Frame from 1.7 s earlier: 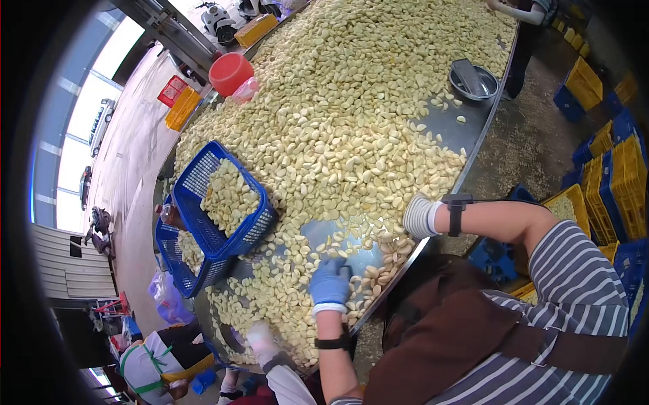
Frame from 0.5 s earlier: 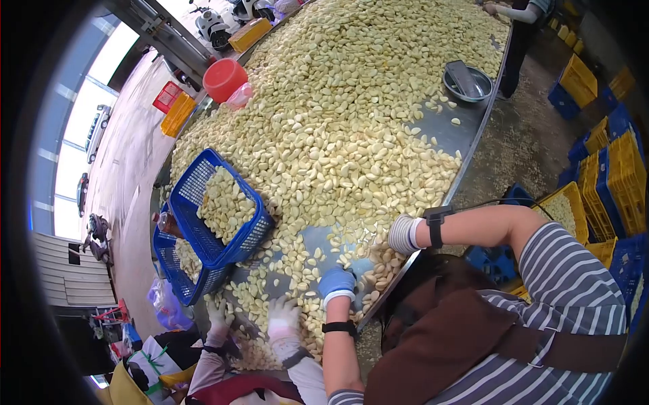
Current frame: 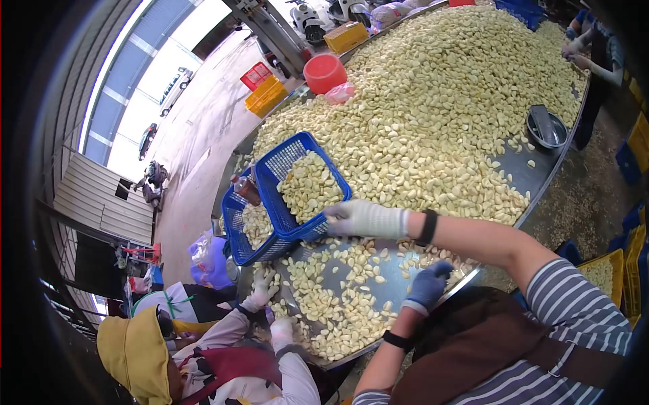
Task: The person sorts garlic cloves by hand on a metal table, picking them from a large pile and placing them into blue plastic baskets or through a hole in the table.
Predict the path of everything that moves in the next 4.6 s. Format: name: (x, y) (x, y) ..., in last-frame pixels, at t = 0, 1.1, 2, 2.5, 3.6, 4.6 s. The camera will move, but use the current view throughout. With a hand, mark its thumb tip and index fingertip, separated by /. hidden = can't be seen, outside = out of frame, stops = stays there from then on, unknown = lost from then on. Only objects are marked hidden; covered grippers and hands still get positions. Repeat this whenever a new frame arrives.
left hand: (443, 275)/(447, 269) (374, 286)/(365, 275) (386, 265)/(381, 260) (414, 281)/(408, 279) (352, 272)/(352, 269) (376, 295)/(368, 298)
right hand: (336, 228)/(337, 226) (430, 279)/(431, 273) (442, 251)/(441, 245) (415, 272)/(415, 269) (420, 264)/(420, 262) (443, 228)/(438, 228)

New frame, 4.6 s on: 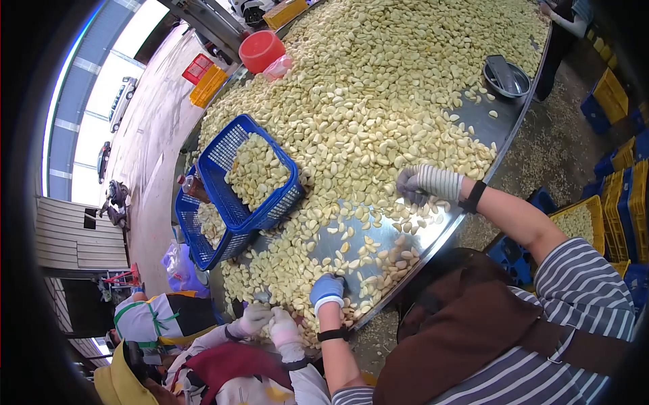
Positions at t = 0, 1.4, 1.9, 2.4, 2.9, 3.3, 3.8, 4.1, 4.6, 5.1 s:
handful of peeled garlic cloves: hidden hidden (377, 264) (358, 259) (339, 255) (325, 251) (322, 257) (320, 261) (317, 267) (359, 295)
small bunch of garlic cloves: hidden (403, 204) (415, 187) hidden hidden hidden hidden hidden hidden (387, 195)
left hand: (347, 274)/(339, 277) (403, 246)/(398, 244) (387, 252)/(387, 250) (367, 216)/(363, 214) (358, 226)/(350, 227) (316, 235)/(322, 234) (337, 208)/(335, 205) (340, 216)/(336, 210) (309, 259)/(314, 255) (363, 275)/(367, 276)
right hand: (404, 193)/(399, 193) (398, 212)/(390, 206) (406, 185)/(396, 180) (412, 241)/(412, 240) (386, 223)/(386, 219) (375, 241)/(373, 239) (384, 227)/(383, 230) (388, 193)/(388, 189) (378, 182)/(378, 180) (376, 191)/(370, 194)

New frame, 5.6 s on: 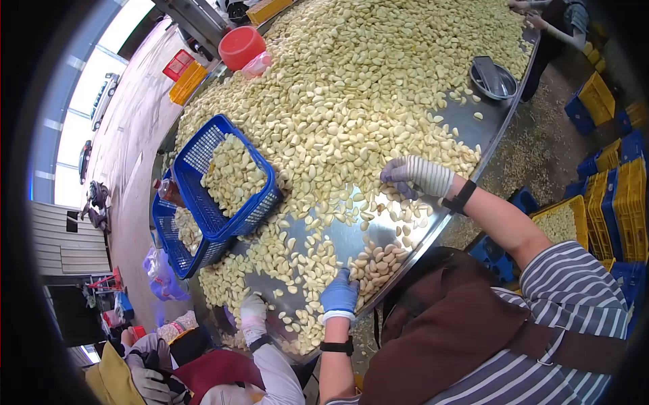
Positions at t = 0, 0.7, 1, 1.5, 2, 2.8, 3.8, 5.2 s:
left hand: (357, 281)/(347, 273) (347, 272)/(348, 273) (345, 254)/(347, 256) (301, 285)/(302, 285) (381, 216)/(373, 208) (361, 223)/(359, 222) (322, 233)/(335, 228) (419, 215)/(409, 195)
right hand: (386, 174)/(387, 181) (277, 185)/(280, 181) (331, 244)/(338, 244) (419, 221)/(428, 216) (425, 220)/(432, 213) (405, 230)/(405, 227) (373, 228)/(370, 224) (452, 188)/(450, 179)

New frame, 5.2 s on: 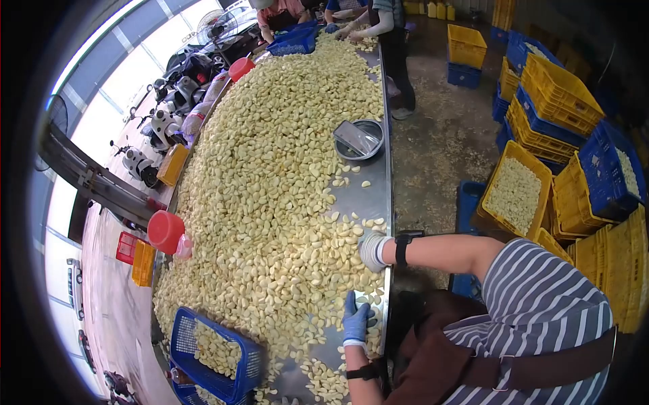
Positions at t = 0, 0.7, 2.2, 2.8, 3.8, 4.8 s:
handful of peeled garlic cloves: hidden hidden (329, 390) (310, 393) hidden hidden
left hand: (365, 305)/(351, 294) (363, 385)/(363, 385) (325, 392)/(321, 386) (313, 392)/(305, 393) (333, 379)/(330, 380) outside
right hand: (377, 267)/(373, 259) (369, 276)/(368, 275) (321, 326)/(316, 326) (323, 342)/(318, 336) (339, 364)/(347, 356) (366, 326)/(373, 314)

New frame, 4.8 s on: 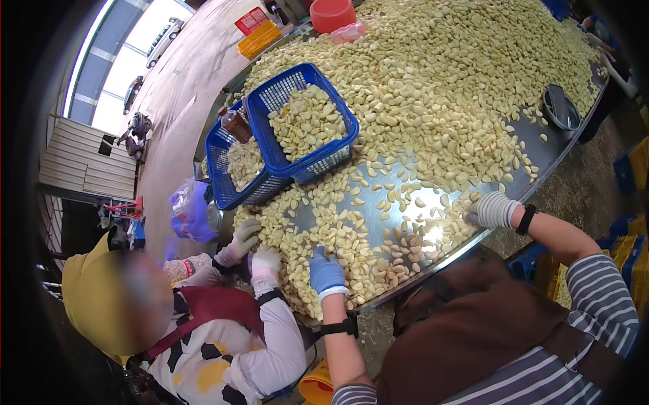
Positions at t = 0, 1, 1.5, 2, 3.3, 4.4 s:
left hand: (338, 257)/(333, 253) (314, 239)/(313, 241) (317, 239)/(304, 235) (315, 235)/(305, 233) (354, 258)/(351, 264) (370, 261)/(364, 260)
right hand: (469, 223)/(479, 220) (465, 224)/(473, 221) (462, 218)/(471, 214) (463, 219)/(470, 216) (367, 212)/(367, 208) (480, 199)/(481, 200)

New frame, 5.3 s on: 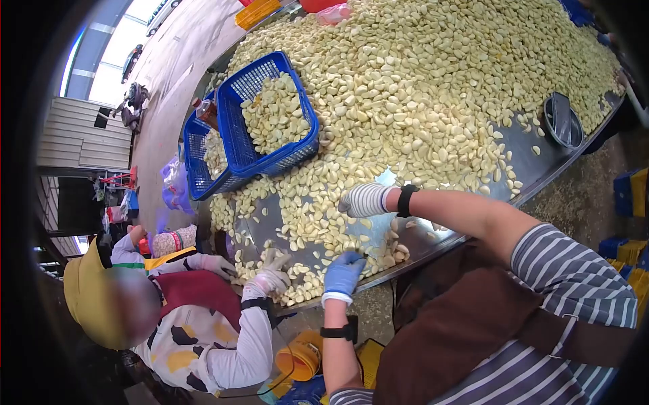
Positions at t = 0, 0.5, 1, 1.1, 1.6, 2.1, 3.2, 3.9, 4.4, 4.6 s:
handful of peeled garlic cloves: hidden hidden hidden (344, 273) (326, 272) (311, 271) hidden hidden hidden hidden
left hand: (359, 262)/(354, 261) (369, 259)/(361, 256) (364, 255)/(360, 258) (344, 256)/(343, 259) (300, 268)/(295, 273) (304, 257)/(310, 254) (369, 197)/(358, 196) (341, 117)/(336, 102) (340, 216)/(324, 203) (398, 258)/(391, 241)
right hand: (353, 214)/(349, 212) (394, 241)/(394, 239) (384, 228)/(384, 224) (379, 214)/(382, 213) (397, 213)/(397, 209) (413, 228)/(410, 223) (286, 95)/(292, 89) (441, 169)/(444, 146) (396, 227)/(390, 220) (396, 197)/(398, 194)

